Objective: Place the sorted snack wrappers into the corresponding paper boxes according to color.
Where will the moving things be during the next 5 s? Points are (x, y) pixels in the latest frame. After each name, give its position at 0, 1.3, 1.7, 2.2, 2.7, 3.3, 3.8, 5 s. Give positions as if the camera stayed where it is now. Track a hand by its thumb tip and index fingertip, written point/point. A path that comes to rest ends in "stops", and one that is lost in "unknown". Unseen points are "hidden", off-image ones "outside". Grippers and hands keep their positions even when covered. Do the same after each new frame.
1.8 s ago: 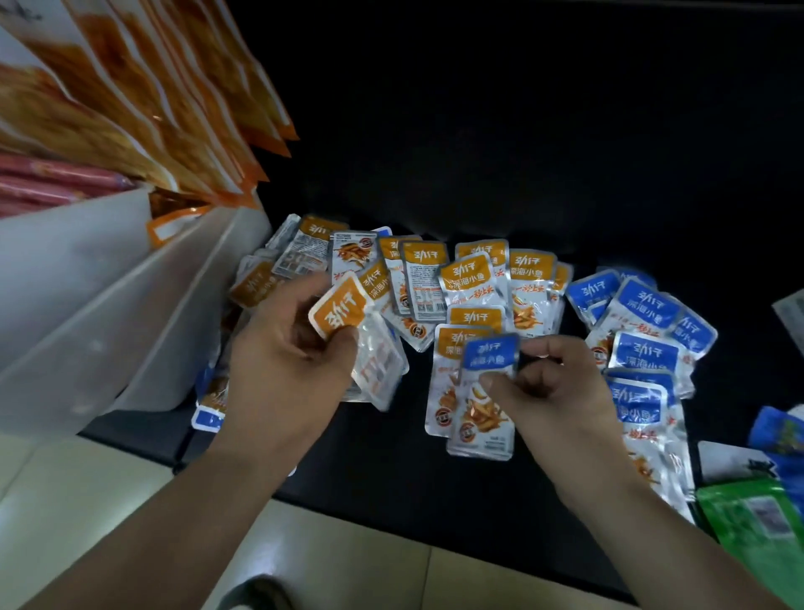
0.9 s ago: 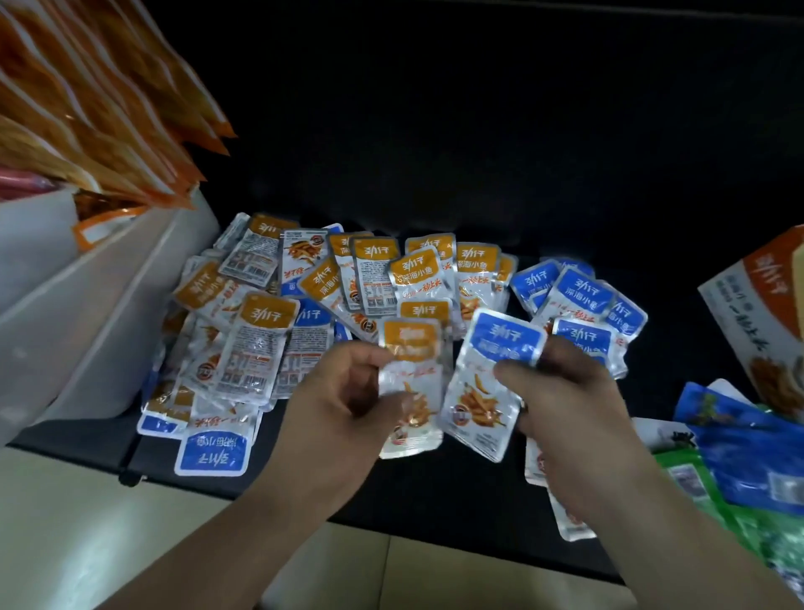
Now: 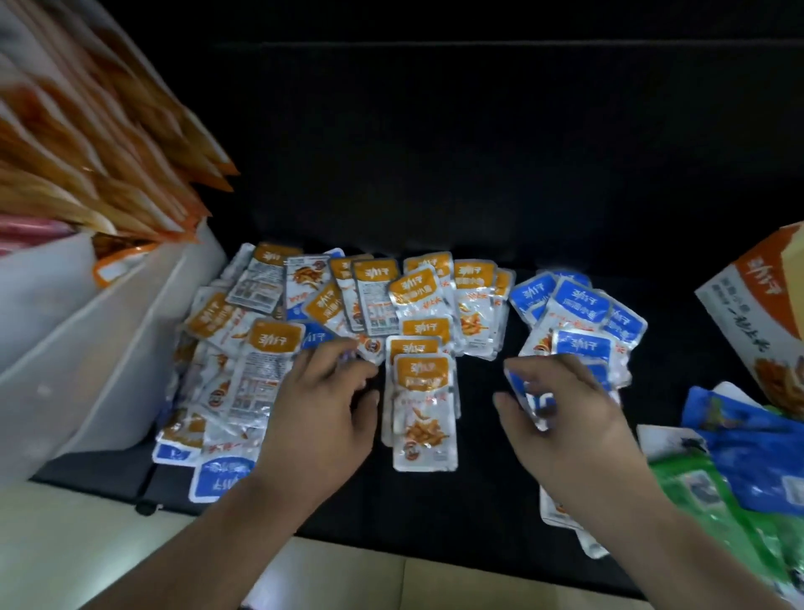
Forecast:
orange snack packet: hidden (343, 302) (354, 323) (427, 403) (425, 462) (451, 451) (478, 501) (478, 501)
orange snack packet: hidden hidden (350, 412) (366, 391) (389, 481) (410, 480) stops
orange snack packet: (377, 296) (377, 296) (377, 296) (377, 296) (377, 296) (380, 293) (339, 266) (444, 333)
left hand: (367, 397)/(368, 373) (339, 324)/(325, 311) (344, 355)/(342, 339) (346, 373)/(346, 347) (405, 446)/(403, 418) (393, 308)/(358, 332) (360, 295)/(347, 318) (320, 437)/(256, 389)
right hand: (500, 399)/(503, 364) (378, 400)/(396, 323) (401, 344)/(414, 314) (425, 401)/(415, 386) (430, 426)/(443, 382) (444, 385)/(459, 358) (459, 383)/(467, 368) (330, 407)/(330, 373)

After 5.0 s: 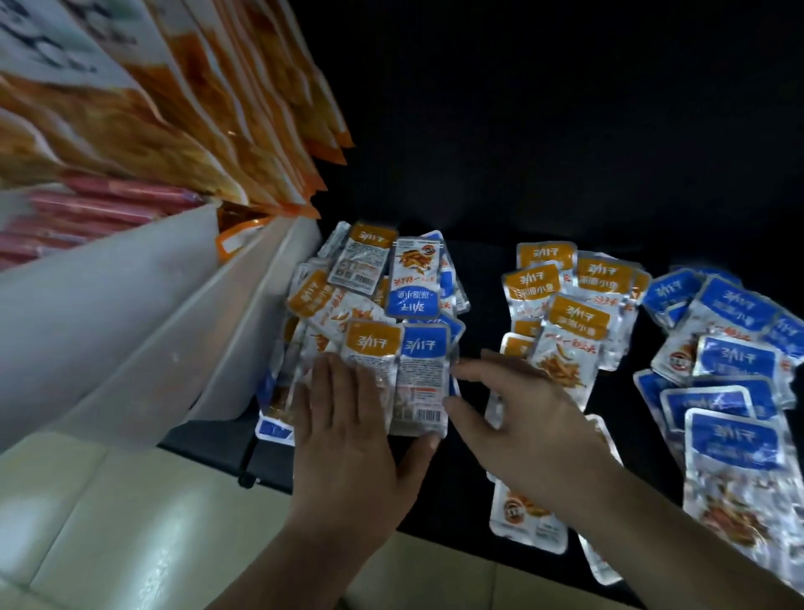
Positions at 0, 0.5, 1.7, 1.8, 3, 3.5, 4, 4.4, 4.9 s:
blue snack packet: (422, 377) (412, 363) (423, 359) (474, 397) (639, 404) (734, 367) (745, 370) stops
orange snack packet: (332, 307) (332, 307) (332, 307) (332, 307) (332, 307) (332, 307) (332, 307) (332, 307) (377, 344)
blue snack packet: hidden hidden hidden hidden (428, 362) (428, 362) (428, 362) (428, 362) (444, 363)
left hand: (426, 431)/(356, 372) (354, 357)/(363, 353) (381, 339)/(410, 350) (435, 364)/(465, 363) (613, 404)/(650, 402) (604, 392)/(623, 382) (417, 430)/(422, 410) (373, 423)/(355, 372) (415, 402)/(402, 371)
right hand: (448, 402)/(444, 365) (474, 375)/(469, 357) (509, 360)/(511, 334) (481, 371)/(476, 349) (658, 385)/(666, 350) (769, 355)/(793, 341) (494, 379)/(488, 364) (418, 414)/(418, 357) (469, 374)/(461, 350)

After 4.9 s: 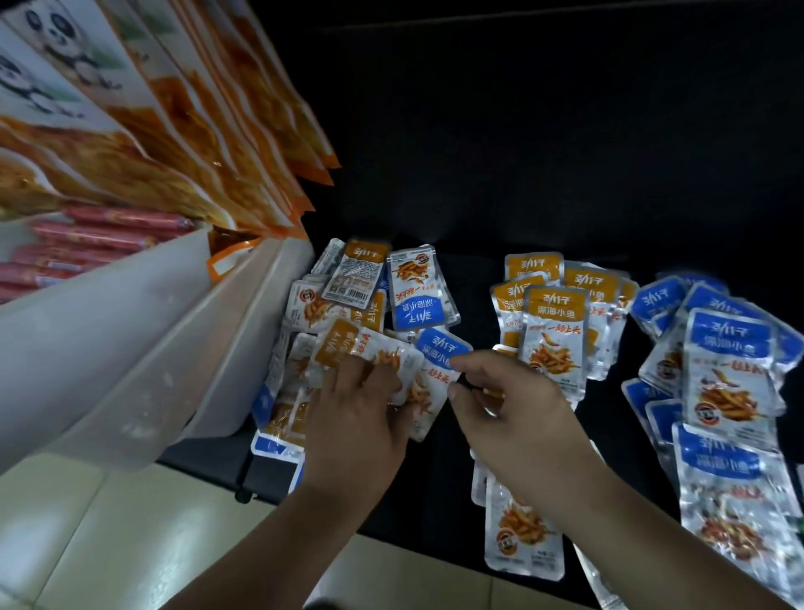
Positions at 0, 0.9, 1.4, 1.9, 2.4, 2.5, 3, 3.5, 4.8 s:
orange snack packet: (367, 358) (352, 365) (511, 365) (551, 379) (539, 375) (539, 375) hidden hidden hidden
blue snack packet: (431, 377) (420, 373) (643, 375) (742, 394) stops
orange snack packet: hidden hidden hidden (413, 402) (396, 393) (395, 391) (442, 400) (536, 377) (495, 415)
orange snack packet: hidden hidden (331, 383) (331, 383) (331, 383) (331, 383) (331, 383) (337, 385) (531, 370)
blue snack packet: (364, 474) (364, 474) (364, 474) (364, 474) (364, 474) (364, 474) (364, 474) (364, 474) (387, 481)
left hand: (406, 415)/(393, 385) (357, 408)/(370, 383) (488, 382)/(498, 378) (547, 435)/(535, 412) (410, 429)/(367, 384) (412, 437)/(368, 383) (431, 442)/(428, 436) (345, 426)/(310, 361) (425, 489)/(394, 413)
right hand: (455, 388)/(447, 364) (422, 376)/(423, 324) (648, 306)/(661, 288) (745, 342)/(764, 319) (498, 395)/(495, 370) (476, 405)/(471, 383) (457, 383)/(466, 368) (546, 359)/(577, 366) (545, 372)/(577, 382)

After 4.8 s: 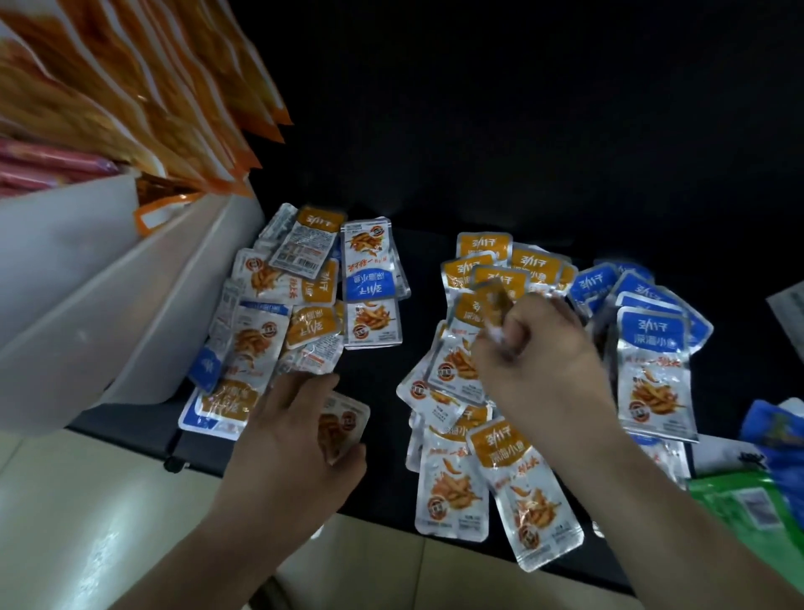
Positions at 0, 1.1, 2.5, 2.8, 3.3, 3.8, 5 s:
orange snack packet: (471, 342) (498, 317) (498, 317) (498, 317) (498, 317) (498, 317) hidden
blue snack packet: (324, 447) (437, 360) (441, 361) (497, 361) (671, 370) (655, 356) (655, 356)
orange snack packet: (244, 365) (244, 365) (357, 347) (435, 360) (565, 358) (523, 429) (523, 362)
left hand: (363, 455)/(337, 382) (403, 399)/(393, 379) (334, 359)/(348, 361) (443, 405)/(426, 343) (504, 374)/(539, 348) (496, 398)/(516, 369) (308, 417)/(282, 370)
right hand: (483, 344)/(510, 354) (442, 340)/(438, 343) (436, 352)/(445, 329) (475, 355)/(495, 333) (675, 359)/(712, 373) (554, 372)/(563, 340) (506, 377)/(505, 354)

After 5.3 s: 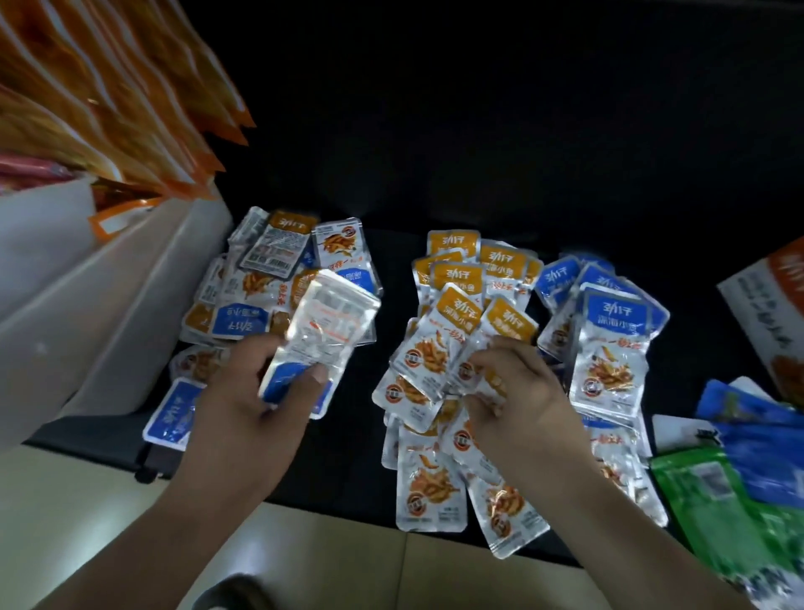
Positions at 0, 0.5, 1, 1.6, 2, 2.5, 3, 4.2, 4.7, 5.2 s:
blue snack packet: (319, 343) (432, 421) (435, 396) (590, 394) (569, 387) (603, 390) stops
blue snack packet: (182, 418) (182, 418) (182, 418) (182, 418) (182, 418) (225, 429) (264, 445) (291, 429) (361, 412) (406, 444)
orange snack packet: hidden (289, 357) (289, 357) (289, 357) (289, 357) (289, 357) (302, 376) (333, 376) (390, 374) (524, 382)
left hand: (324, 369)/(316, 356) (375, 407)/(396, 391) (402, 406)/(391, 375) (476, 419)/(493, 384) (454, 425)/(471, 394) (276, 456)/(242, 399) (276, 466)/(236, 406) (244, 420)/(217, 346) (327, 394)/(296, 350) (398, 410)/(375, 373)
right hand: (470, 399)/(470, 361) (476, 367)/(473, 347) (444, 388)/(468, 348) (609, 397)/(654, 358) (552, 399)/(566, 367) (284, 403)/(280, 369) (282, 446)/(275, 387) (340, 353)/(331, 364) (373, 381)/(368, 376) (518, 374)/(525, 354)

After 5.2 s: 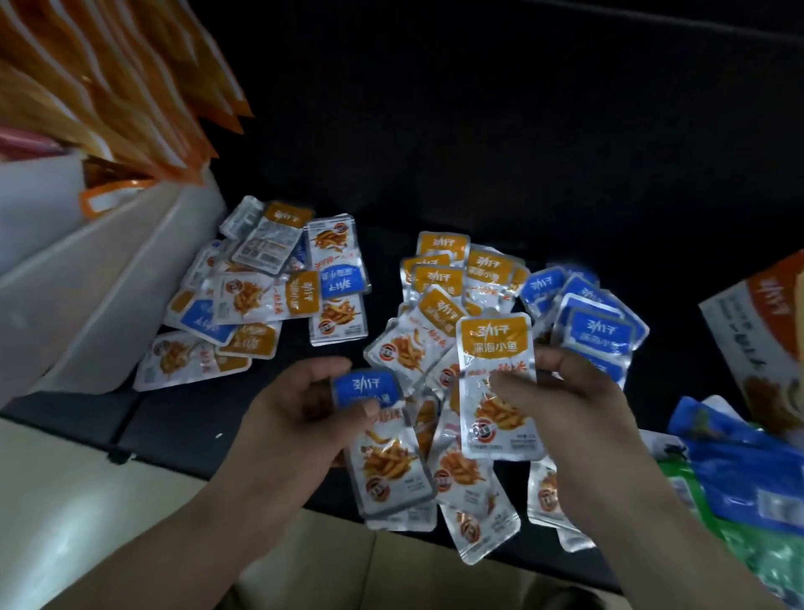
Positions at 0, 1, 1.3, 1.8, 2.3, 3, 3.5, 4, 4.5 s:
blue snack packet: (381, 440) (429, 408) (558, 415) (562, 473) (586, 459) stops
orange snack packet: (499, 386) (457, 403) (445, 408) stops
orange snack packet: (273, 236) (273, 236) (273, 236) (273, 236) (273, 236) (261, 301) (258, 314) (264, 299) (284, 341)
blue snack packet: (337, 255) (337, 255) (337, 255) (337, 255) (337, 255) (332, 273) (298, 341) (299, 359) (299, 359)
left hand: (373, 406)/(354, 368) (414, 367)/(430, 364) (498, 366)/(505, 351) (478, 425)/(492, 400) (343, 379)/(344, 337) (288, 403)/(277, 329) (236, 394)/(245, 372) (267, 332)/(244, 337) (258, 357)/(258, 340)
right hand: (492, 378)/(501, 358) (468, 361)/(472, 362) (577, 393)/(589, 413) (581, 450)/(619, 440) (408, 387)/(417, 376) (311, 320)/(314, 268) (267, 394)/(272, 332) (291, 409)/(272, 369) (313, 345)/(290, 346)

